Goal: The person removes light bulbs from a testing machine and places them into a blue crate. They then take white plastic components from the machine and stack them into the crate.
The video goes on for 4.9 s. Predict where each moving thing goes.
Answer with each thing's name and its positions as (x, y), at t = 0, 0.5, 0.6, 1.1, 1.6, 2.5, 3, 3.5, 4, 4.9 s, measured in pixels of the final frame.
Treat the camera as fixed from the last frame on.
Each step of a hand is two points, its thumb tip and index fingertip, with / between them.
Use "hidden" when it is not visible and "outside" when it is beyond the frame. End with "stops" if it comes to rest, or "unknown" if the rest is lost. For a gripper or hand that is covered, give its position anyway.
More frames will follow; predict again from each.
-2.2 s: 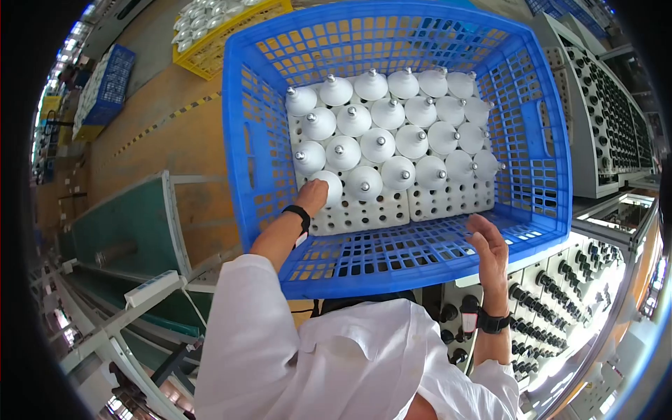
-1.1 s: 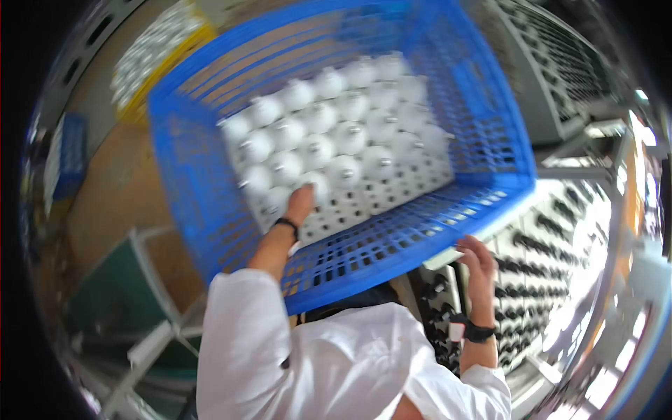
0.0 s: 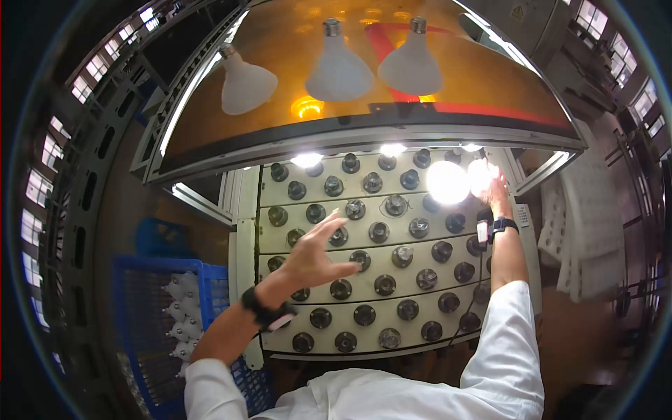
white light bulb: (447, 183) (452, 182) (455, 178) (265, 279) (220, 411) (263, 400) (260, 405) (257, 405) stops
white light bulb: (482, 176) (485, 181) (486, 181) (480, 178) (363, 204) (196, 306) (180, 343) (168, 406) (238, 399) hidden
left hand: (354, 269)/(342, 221) (460, 205)/(448, 157) (466, 203)/(460, 157) (252, 316)/(234, 264) (206, 410)/(208, 407) (255, 404)/(258, 406) (260, 412)/(258, 411) (196, 414)/(185, 401) (245, 400)/(245, 400) (179, 369)/(172, 359)
right hand: (472, 191)/(490, 168) (470, 197)/(486, 173) (470, 196)/(486, 172) (477, 188)/(484, 169) (408, 211)/(391, 194) (223, 298)/(233, 278) (201, 334)/(210, 312) (178, 400)/(174, 382) (183, 378)/(175, 364) (376, 222)/(398, 192)

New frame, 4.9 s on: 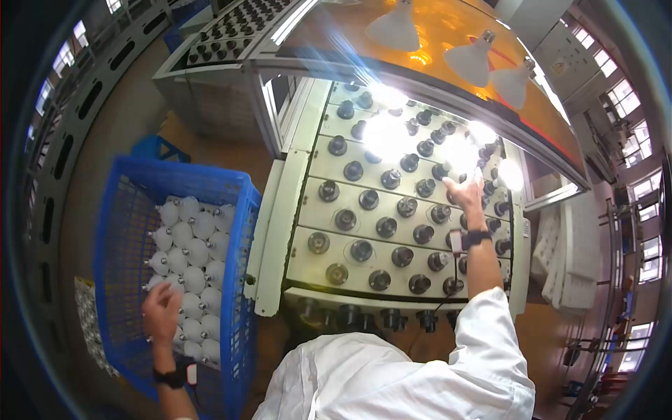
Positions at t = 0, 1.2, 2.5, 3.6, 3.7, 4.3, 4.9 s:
white light bulb: (385, 136) (406, 115) (239, 308) stops
white light bulb: (460, 155) (462, 154) (368, 259) (278, 273) (259, 279) (186, 299) (233, 289)
left hand: (181, 298)/(172, 284) (416, 138)/(381, 110) (212, 307)/(225, 308) (227, 322)/(223, 315) (221, 326)/(214, 317) (179, 318)/(174, 305) (234, 294)/(229, 293)
right hand: (446, 180)/(465, 163) (454, 162)/(461, 147) (359, 285)/(369, 231) (250, 305)/(267, 236) (229, 309)/(245, 244) (170, 296)/(172, 265) (346, 254)/(347, 238)

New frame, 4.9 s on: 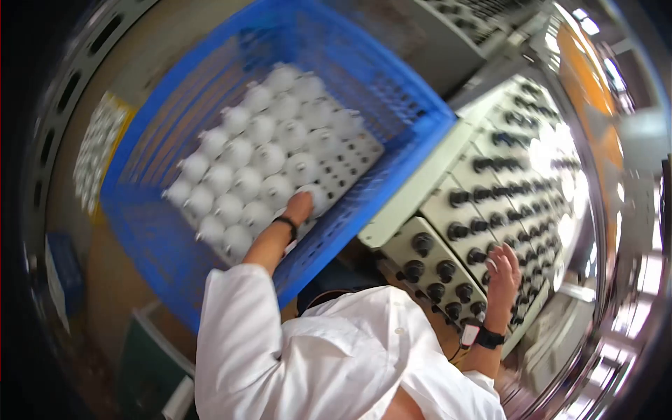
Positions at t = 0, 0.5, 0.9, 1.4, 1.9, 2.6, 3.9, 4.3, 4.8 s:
white light bulb: hidden (540, 169) (540, 169) (538, 179) (537, 226) (331, 170) (336, 170) stops
white light bulb: hidden (557, 281) (553, 280) (550, 281) (547, 280) (532, 268) (538, 260) (481, 202) (353, 137)
left hand: (314, 206)/(307, 202) (309, 164)/(303, 157) (530, 194)/(536, 163) (531, 193)/(539, 165) (539, 225)/(533, 195) (323, 172)/(328, 164) (327, 180)/(323, 174) (369, 180)/(368, 145) (339, 144)/(337, 129)
right hand: (503, 257)/(504, 244) (543, 277)/(559, 281) (546, 278)/(561, 279) (542, 279)/(559, 278) (542, 281)/(556, 274) (542, 275)/(547, 267) (547, 266)/(548, 256) (496, 214)/(489, 191) (445, 173)/(442, 145)

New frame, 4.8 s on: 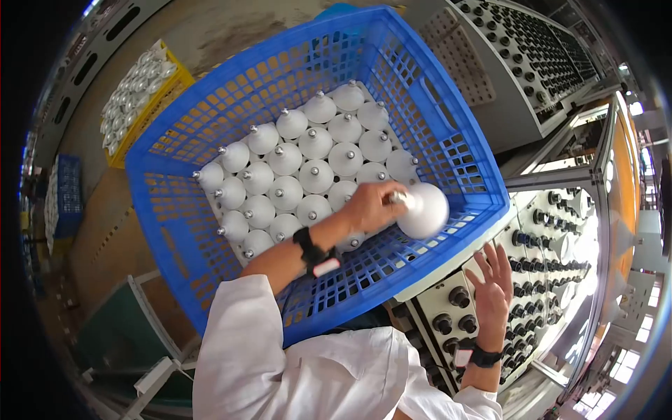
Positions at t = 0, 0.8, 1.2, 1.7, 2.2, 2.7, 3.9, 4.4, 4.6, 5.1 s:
white light bulb: (420, 209) (401, 196) stops
white bulb housing without cover: hidden hidden (541, 344) (541, 336) (511, 278) (245, 269) (255, 279) (258, 271) stops
left hand: (406, 213)/(408, 195) (406, 200)/(404, 197) (389, 190)/(388, 176) (406, 269)/(404, 256) (402, 300)/(404, 267) (252, 260)/(239, 235) (241, 272)/(245, 264) (357, 260)/(357, 232) (517, 312)/(535, 281) (541, 290)/(560, 261)
right hand: (494, 282)/(496, 247) (516, 362)/(518, 352) (533, 347)/(550, 352) (537, 340)/(557, 331) (489, 299)/(534, 272) (267, 282)/(225, 251) (474, 296)/(492, 278) (541, 321)/(560, 323) (542, 318)/(560, 312) (540, 317)/(558, 313)

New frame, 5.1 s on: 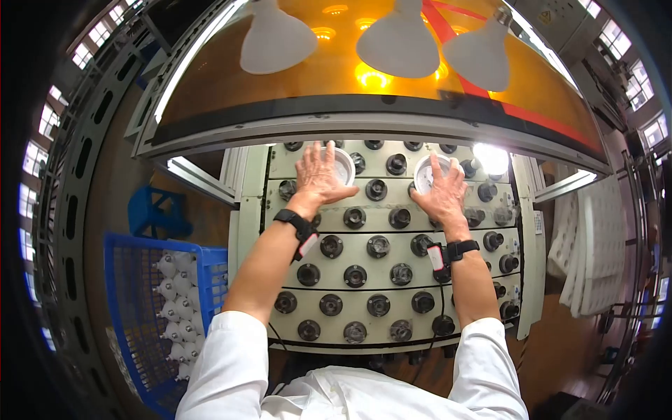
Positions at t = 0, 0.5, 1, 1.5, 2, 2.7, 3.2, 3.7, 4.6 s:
white bulb housing without cover: (335, 169) (354, 176) (146, 335) (223, 377) (229, 373) (225, 378) (225, 379) hidden hidden
white bulb housing without cover: (434, 174) (429, 171) (440, 162) (188, 312) (193, 353) (224, 349) (229, 348) stops
white bulb housing without cover: hidden hidden hidden hidden hidden hidden hidden (289, 135) (379, 159)
white bulb housing without cover: hidden hidden hidden hidden hidden hidden hidden (484, 227) (498, 188)
left hand: (353, 192)/(328, 142) (356, 200)/(357, 145) (153, 349)/(132, 328) (233, 382)/(210, 367) (241, 381)/(216, 365) (223, 387)/(212, 381) (224, 380)/(217, 374) (202, 357)/(193, 347) (397, 169)/(391, 157)
right hand: (417, 194)/(435, 154) (417, 189)/(432, 149) (429, 179)/(440, 145) (196, 338)/(158, 305) (203, 367)/(175, 360) (228, 364)/(201, 350) (162, 346)/(144, 331) (422, 255)/(445, 234) (483, 195)/(508, 170)

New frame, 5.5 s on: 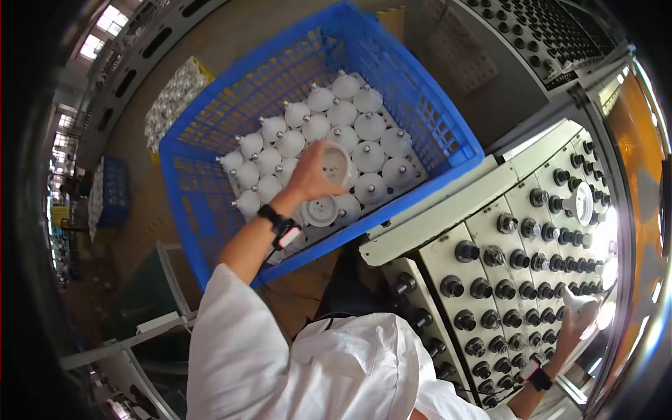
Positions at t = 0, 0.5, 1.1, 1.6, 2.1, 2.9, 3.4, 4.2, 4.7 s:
white bulb housing without cover: (332, 166) (358, 190) (349, 185) stops
white bulb housing without cover: (580, 307) (398, 132) (375, 161) stops
white bulb housing without cover: (581, 203) (581, 203) (581, 203) (581, 203) (581, 203) (561, 210) (572, 260) (339, 124) (291, 153)
white bulb housing without cover: hidden hidden hidden hidden (591, 337) (582, 332) (597, 324) (385, 113) (400, 137)
left hand: (344, 189)/(327, 140) (353, 203)/(357, 167) (331, 198)/(330, 185) (339, 175)/(340, 165) (561, 256)/(578, 219) (556, 231)/(559, 209) (554, 286)/(589, 241) (349, 139)/(326, 104) (303, 169)/(283, 135)
right hand: (570, 310)/(594, 300) (385, 153)/(396, 94) (358, 176)/(371, 136) (382, 128)/(390, 90) (577, 325)/(590, 331) (578, 323)/(578, 327) (591, 329)/(605, 327) (388, 142)/(385, 88) (400, 162)/(398, 122)

